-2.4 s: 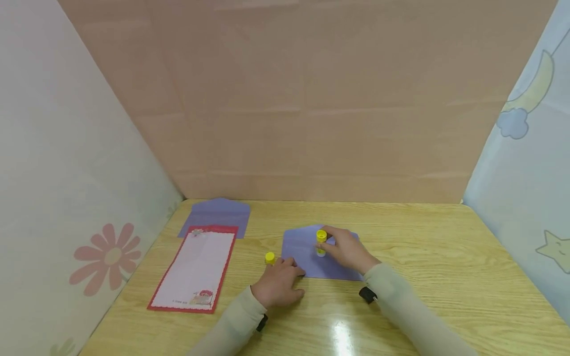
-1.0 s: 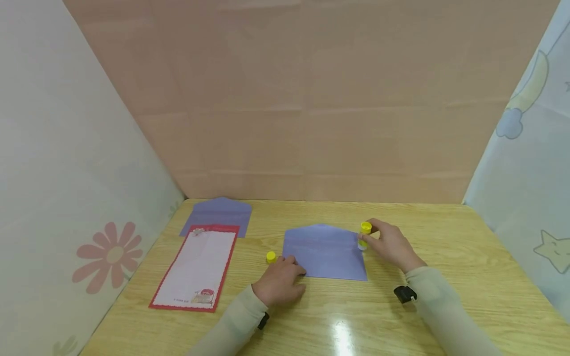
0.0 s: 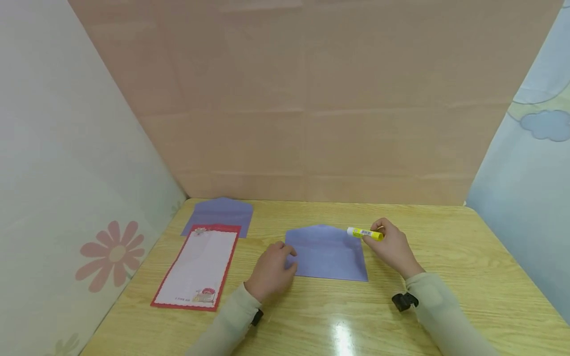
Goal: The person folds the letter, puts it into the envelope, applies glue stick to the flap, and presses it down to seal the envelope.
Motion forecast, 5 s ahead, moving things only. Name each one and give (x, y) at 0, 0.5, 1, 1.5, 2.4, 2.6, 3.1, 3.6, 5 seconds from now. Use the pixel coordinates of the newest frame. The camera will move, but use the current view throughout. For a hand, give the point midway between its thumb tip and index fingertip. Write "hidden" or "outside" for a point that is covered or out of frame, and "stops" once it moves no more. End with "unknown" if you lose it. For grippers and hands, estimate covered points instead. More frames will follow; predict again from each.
yellow glue stick: (365, 233) (360, 236) (355, 239) (341, 246) (323, 260) (321, 259) (320, 259) (319, 260) (376, 242)
yellow glue stick cap: (273, 257) (274, 256) (273, 257) (293, 252) (304, 246) (305, 248) (306, 249) (306, 250) (377, 228)
left hand: (299, 264) (281, 259) (278, 261) (299, 251) (308, 247) (310, 249) (311, 252) (312, 253) (297, 258)
right hand: (375, 236) (370, 235) (369, 238) (353, 253) (330, 263) (329, 265) (328, 266) (327, 267) (382, 244)

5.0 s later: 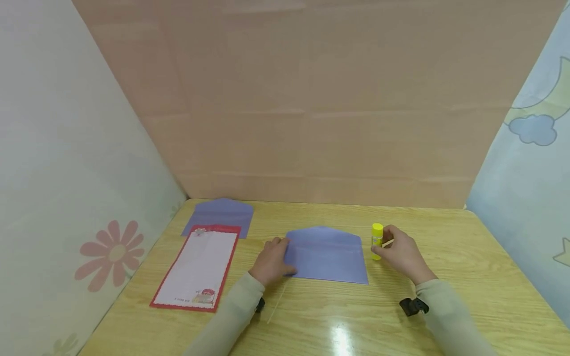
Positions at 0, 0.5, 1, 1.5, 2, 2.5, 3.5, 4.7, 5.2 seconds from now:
yellow glue stick: (377, 243) (390, 242) (394, 243) stops
yellow glue stick cap: (378, 229) (391, 229) (398, 233) stops
left hand: (298, 259) (299, 252) (301, 252) (301, 253) (301, 254) (301, 261) (310, 267) (324, 270) (322, 272)
right hand: (382, 245) (398, 244) (403, 243) (394, 276) (369, 277) (366, 272) (333, 263) (330, 265) (338, 263)

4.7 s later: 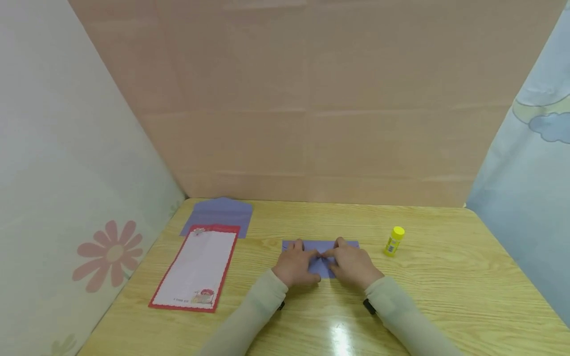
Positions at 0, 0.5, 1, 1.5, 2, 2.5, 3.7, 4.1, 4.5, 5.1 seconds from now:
left hand: (324, 269) (322, 271) (299, 265) (311, 268) (318, 270) (303, 266) (295, 268) stops
right hand: (329, 264) (338, 263) (353, 260) (339, 264) (329, 265) (337, 264) (353, 270) stops

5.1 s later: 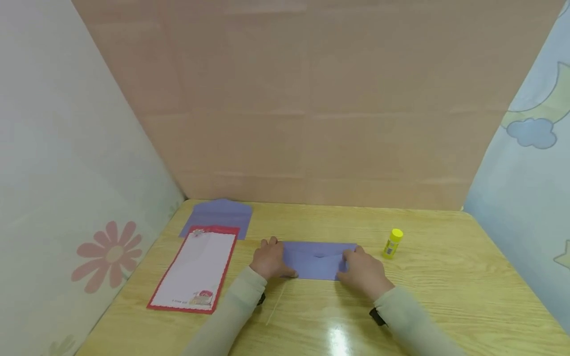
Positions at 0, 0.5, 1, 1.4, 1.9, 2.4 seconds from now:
purple envelope: (320, 260) (324, 250) (324, 233) (324, 225) stops
left hand: (293, 267) (295, 262) (303, 271) (304, 276) (303, 275) (262, 258)
right hand: (348, 272) (334, 278) (333, 256) (334, 246) (334, 242) (344, 255)

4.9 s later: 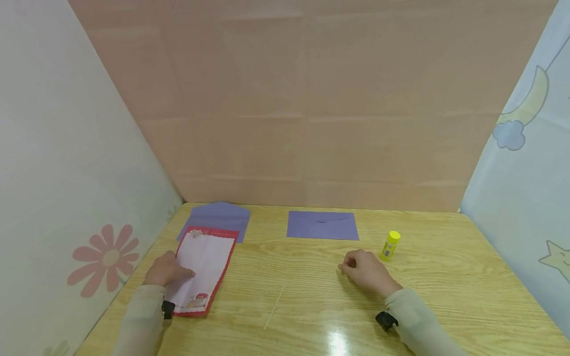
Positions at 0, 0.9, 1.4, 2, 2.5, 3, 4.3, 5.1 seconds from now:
red-bordered letter paper: (198, 268) (200, 269) (220, 270) (262, 264) (293, 260) (302, 261) (308, 257) (313, 282)
left hand: (184, 271) (181, 268) (196, 258) (239, 253) (266, 255) (275, 256) (280, 255) (282, 260)
right hand: (348, 273) (348, 273) (348, 274) (343, 276) (343, 274) (344, 273) (344, 259) (346, 258)

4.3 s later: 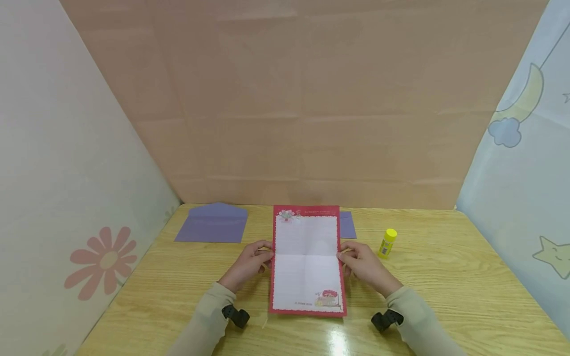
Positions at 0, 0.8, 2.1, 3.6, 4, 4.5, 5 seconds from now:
red-bordered letter paper: (306, 256) (312, 281) (310, 288) (312, 280) (306, 284) (311, 286) (312, 287)
left hand: (278, 255) (281, 260) (285, 262) (291, 260) (295, 263) (300, 262) (301, 266)
right hand: (343, 258) (344, 257) (339, 264) (335, 259) (324, 262) stops

